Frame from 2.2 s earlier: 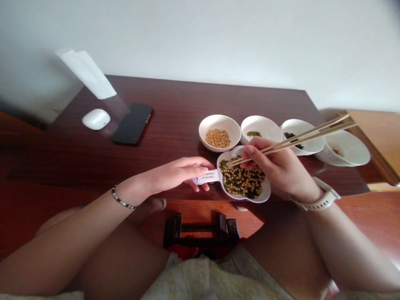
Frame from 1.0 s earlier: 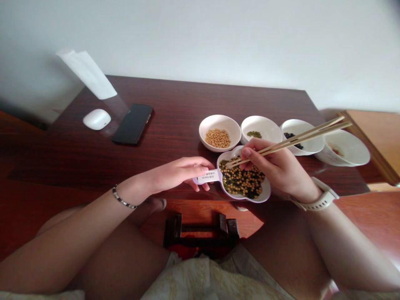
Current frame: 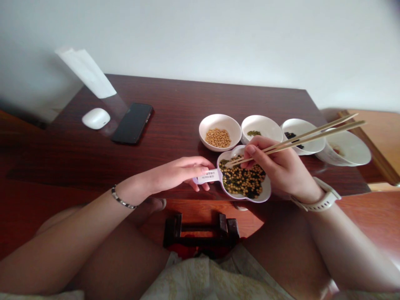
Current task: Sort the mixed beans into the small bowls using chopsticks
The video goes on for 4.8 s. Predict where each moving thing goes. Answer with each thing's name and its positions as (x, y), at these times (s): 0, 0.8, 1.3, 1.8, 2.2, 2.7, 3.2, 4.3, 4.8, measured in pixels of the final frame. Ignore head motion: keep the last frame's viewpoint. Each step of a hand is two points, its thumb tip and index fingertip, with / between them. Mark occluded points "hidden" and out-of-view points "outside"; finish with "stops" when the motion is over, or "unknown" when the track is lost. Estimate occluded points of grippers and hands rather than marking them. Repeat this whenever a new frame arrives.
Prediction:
pair of wooden chopsticks: (294, 142) (301, 140) (327, 127) (296, 140) (290, 142) (290, 142) (290, 143) (292, 142) (316, 133)
right hand: (246, 150)/(246, 161) (254, 144)/(252, 157) (296, 117)/(289, 130) (248, 146)/(249, 158) (243, 149)/(245, 159) (242, 150)/(246, 160) (243, 152)/(245, 160) (243, 153)/(246, 163) (279, 126)/(273, 140)

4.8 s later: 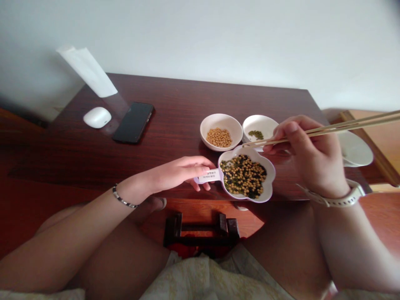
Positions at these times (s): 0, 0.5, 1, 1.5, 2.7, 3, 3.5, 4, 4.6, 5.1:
pair of wooden chopsticks: (322, 131) (334, 124) (327, 126) (301, 136) (298, 140) (293, 142) (295, 141) (292, 140) (298, 139) (301, 139)
right hand: (284, 124)/(277, 138) (302, 114)/(294, 127) (291, 120)/(282, 132) (255, 143)/(253, 155) (248, 149)/(250, 161) (244, 151)/(247, 163) (248, 148)/(249, 160) (245, 151)/(246, 160) (247, 149)/(249, 161) (251, 146)/(252, 160)

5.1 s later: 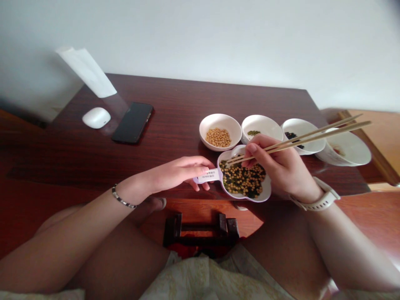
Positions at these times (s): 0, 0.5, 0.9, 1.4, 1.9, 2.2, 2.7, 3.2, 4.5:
pair of wooden chopsticks: (296, 141) (321, 130) (320, 128) (315, 133) (313, 135) (312, 136) (318, 136) (313, 137) (295, 142)
right hand: (247, 147)/(249, 161) (286, 121)/(278, 135) (284, 122)/(277, 135) (275, 128)/(270, 140) (271, 130)/(267, 143) (269, 131)/(267, 143) (278, 127)/(272, 142) (273, 130)/(267, 144) (248, 148)/(247, 159)

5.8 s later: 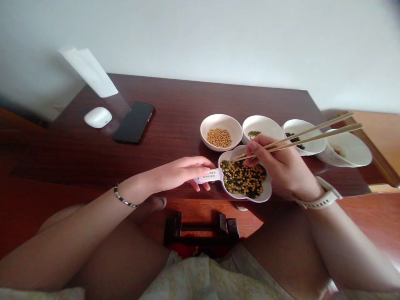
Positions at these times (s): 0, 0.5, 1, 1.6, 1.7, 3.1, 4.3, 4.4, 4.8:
pair of wooden chopsticks: (294, 140) (294, 140) (294, 141) (327, 130) (331, 128) (308, 134) (298, 139) (297, 139) (295, 140)
right hand: (250, 145)/(248, 157) (249, 146)/(248, 159) (247, 147)/(247, 161) (296, 117)/(287, 135) (306, 114)/(294, 131) (266, 133)/(262, 147) (251, 146)/(252, 159) (251, 146)/(251, 158) (248, 149)/(249, 160)

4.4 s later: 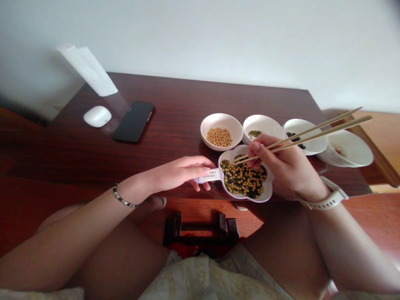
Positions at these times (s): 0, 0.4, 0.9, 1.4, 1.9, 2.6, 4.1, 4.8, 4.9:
pair of wooden chopsticks: (298, 138) (296, 140) (296, 141) (301, 141) (300, 135) (295, 135) (310, 131) (297, 135) (299, 135)
right hand: (251, 146)/(251, 158) (248, 149)/(250, 160) (248, 151)/(248, 160) (254, 144)/(252, 159) (271, 128)/(267, 145) (271, 127)/(269, 145) (270, 127)/(265, 143) (254, 141)/(252, 154) (254, 141)/(252, 154)

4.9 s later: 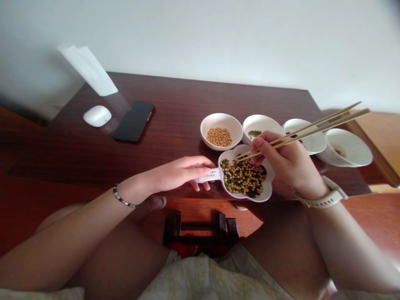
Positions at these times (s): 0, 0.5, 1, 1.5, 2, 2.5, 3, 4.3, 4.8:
pair of wooden chopsticks: (299, 134) (297, 136) (310, 132) (317, 133) (320, 137) (371, 167) outside (328, 144) (327, 144)
left hand: (214, 171)/(219, 172) (215, 171)/(220, 172) (214, 171)/(218, 173) (214, 171)/(217, 175) (214, 178)/(219, 179) (218, 193)/(224, 186) (216, 201)/(222, 187) (218, 157)/(226, 154) (220, 158)/(226, 157)
right hand: (254, 141)/(252, 153) (253, 142)/(250, 155) (268, 129)/(263, 144) (283, 120)/(275, 135) (293, 119)/(274, 133) (356, 139)/(314, 158) outside/(362, 189) (317, 135)/(303, 156) (319, 131)/(304, 158)

